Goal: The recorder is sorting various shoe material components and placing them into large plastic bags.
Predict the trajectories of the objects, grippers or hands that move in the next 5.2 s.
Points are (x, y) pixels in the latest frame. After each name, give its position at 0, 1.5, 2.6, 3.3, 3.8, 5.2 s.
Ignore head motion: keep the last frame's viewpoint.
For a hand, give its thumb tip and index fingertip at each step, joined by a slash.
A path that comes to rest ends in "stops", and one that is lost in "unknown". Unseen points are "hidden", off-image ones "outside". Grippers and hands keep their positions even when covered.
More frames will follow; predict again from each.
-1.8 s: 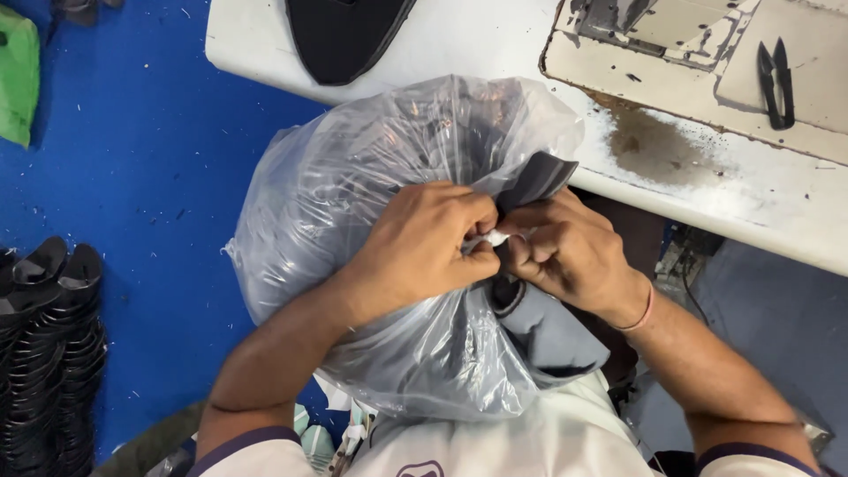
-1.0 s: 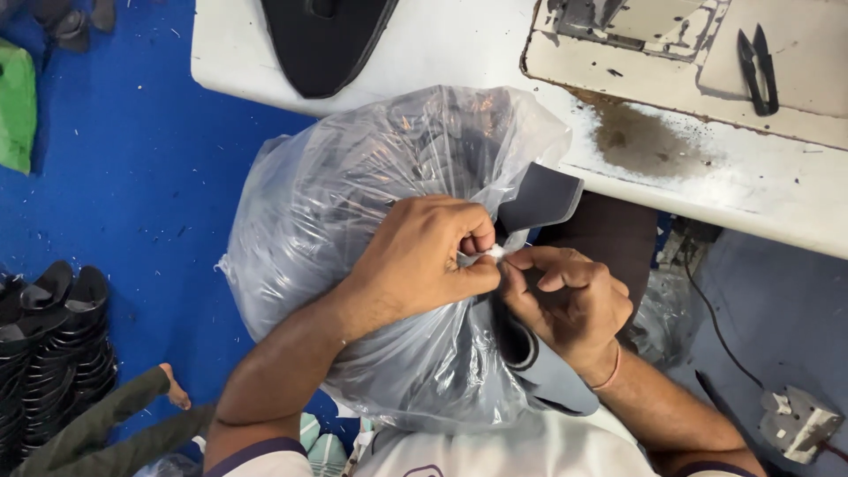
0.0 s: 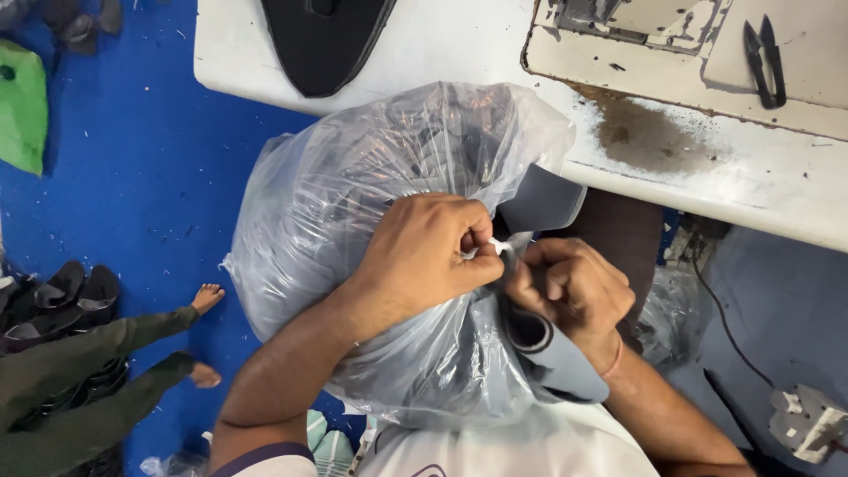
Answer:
large clear plastic bag: (387, 246) (398, 247) (392, 265) stops
black thread snips: (765, 64) (765, 64) (534, 285) (527, 284) (532, 278) (540, 300)
left hand: (495, 257)/(477, 245) (487, 249)/(481, 228) (484, 278)/(483, 259) (485, 277)/(484, 262) (489, 284)/(496, 269) (489, 285)/(493, 271)
right hand: (514, 257)/(558, 285) (621, 217)/(651, 236) (541, 294)/(555, 263) (540, 285)/(542, 263) (530, 293)/(535, 262) (545, 303)/(556, 277)

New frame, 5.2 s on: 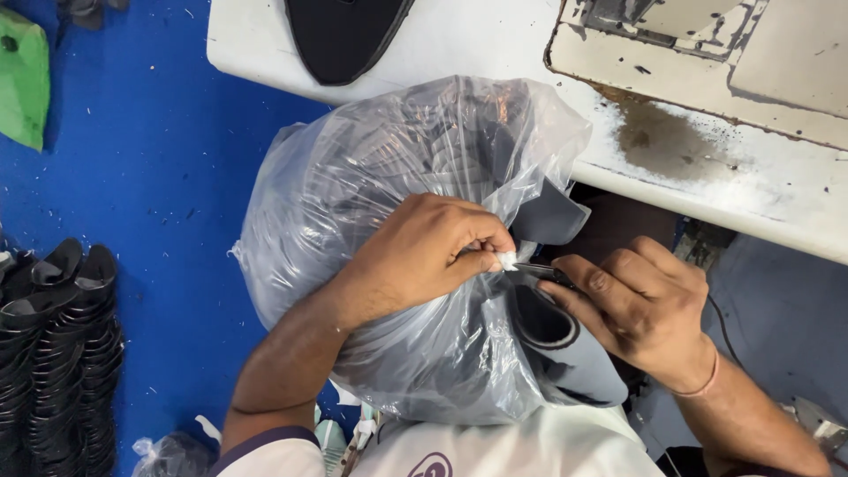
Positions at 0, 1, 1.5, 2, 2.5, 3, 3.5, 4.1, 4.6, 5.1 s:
large clear plastic bag: (400, 244) (397, 251) (394, 245) (395, 246) (396, 251) (393, 248) (393, 248) (380, 265) (384, 300) (430, 344)
black thread snips: (549, 272) (551, 280) (557, 276) (549, 274) (546, 288) (555, 278) (537, 291) (768, 122) (816, 188) (816, 188)
left hand: (498, 264)/(502, 250) (495, 272)/(507, 259) (498, 267)/(504, 255) (498, 268)/(504, 254) (500, 271)/(513, 258) (497, 269)/(506, 254) (498, 263)/(510, 249) (471, 282)/(477, 263) (449, 288)/(467, 278) (293, 330)/(323, 306)
right hand: (552, 287)/(566, 261) (545, 294)/(557, 263) (554, 292)/(571, 261) (537, 289)/(555, 262) (542, 301)/(552, 273) (549, 294)/(567, 261) (532, 330)/(539, 298) (711, 174)/(748, 154) (520, 299)/(539, 284) (675, 320)/(661, 283)

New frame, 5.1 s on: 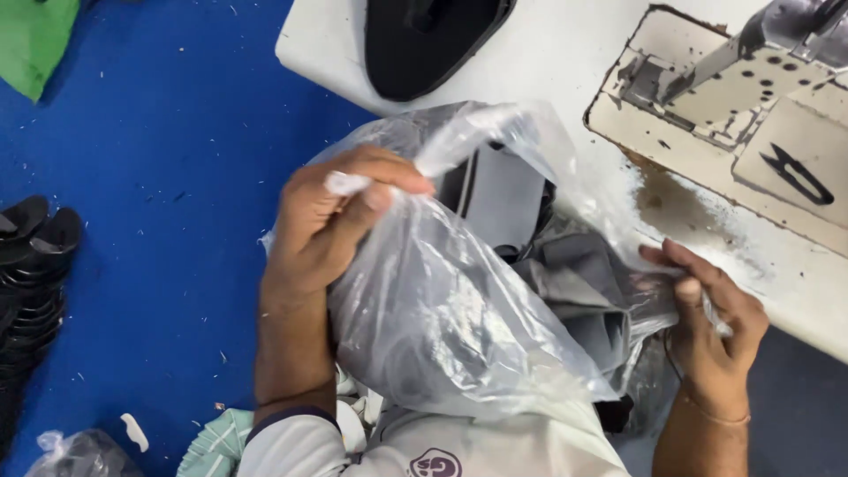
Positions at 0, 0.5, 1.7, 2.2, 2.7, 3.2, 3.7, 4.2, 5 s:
large clear plastic bag: (470, 265) (327, 300) (190, 348) (238, 312) (207, 317) (232, 307) (293, 250) (322, 211) (379, 170)
bundle of grey fabric shoe pieces: (523, 258) (407, 299) (398, 280) (382, 262) (374, 250) (370, 239) (375, 225) (411, 190) (414, 177)
left hand: (385, 193)/(405, 188) (287, 212)/(262, 197) (331, 246)/(312, 230) (330, 235)/(329, 236) (282, 240)/(285, 234) (285, 225)/(291, 222) (322, 208)/(331, 200) (344, 173)/(352, 168) (348, 163)/(354, 162)
right hand: (676, 279)/(663, 252) (606, 285)/(580, 264) (379, 244)/(361, 200) (396, 170)/(370, 157) (424, 130)/(399, 125) (389, 128)/(373, 118) (453, 299)/(422, 290) (400, 261)/(380, 243) (416, 229)/(408, 226)

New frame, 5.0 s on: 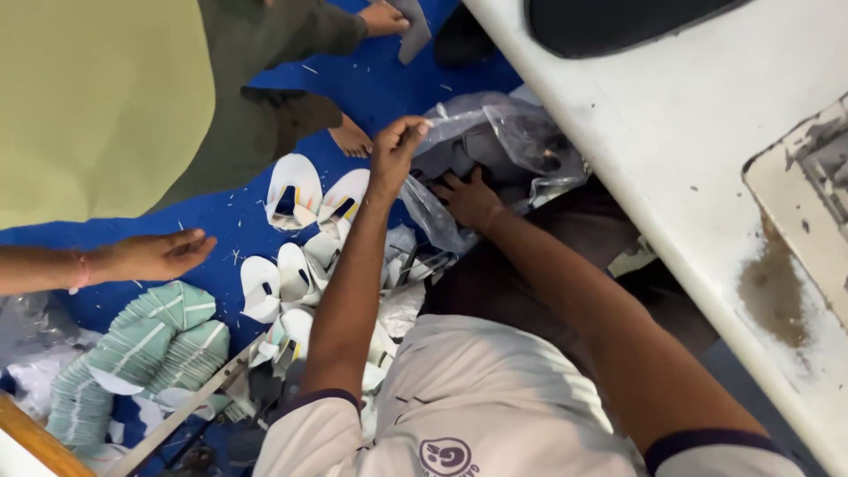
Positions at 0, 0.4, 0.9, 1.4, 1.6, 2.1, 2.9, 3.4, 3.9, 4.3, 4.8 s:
large clear plastic bag: (488, 166) (487, 155) (501, 158) (525, 180) (563, 178) stops
bundle of grey fabric shoe pieces: (474, 162) (478, 167) (463, 177) (481, 197) (498, 190) (590, 167) (742, 113) (802, 101) stops
single grey fabric shoe upper: hidden hidden hidden hidden hidden hidden (833, 91) (817, 61) (593, 168) (575, 193) (549, 157)
left hand: (424, 128)/(429, 128) (419, 123)/(423, 122) (428, 138)/(431, 140) (438, 138)/(436, 130) (440, 146)/(451, 133) (487, 217)/(506, 146) (649, 107)/(663, 63) (600, 104)/(649, 98) (595, 172)/(650, 111) (548, 243)/(592, 114) (509, 183)/(583, 84)
right hand: (454, 214)/(445, 207) (454, 216)/(441, 201) (478, 207)/(467, 204) (524, 221)/(503, 192) (541, 219)/(529, 191) (615, 197)/(626, 171) (823, 120)/outside (729, 175)/(756, 167) (612, 251)/(631, 240) (641, 225)/(639, 200) (750, 206)/(833, 128)

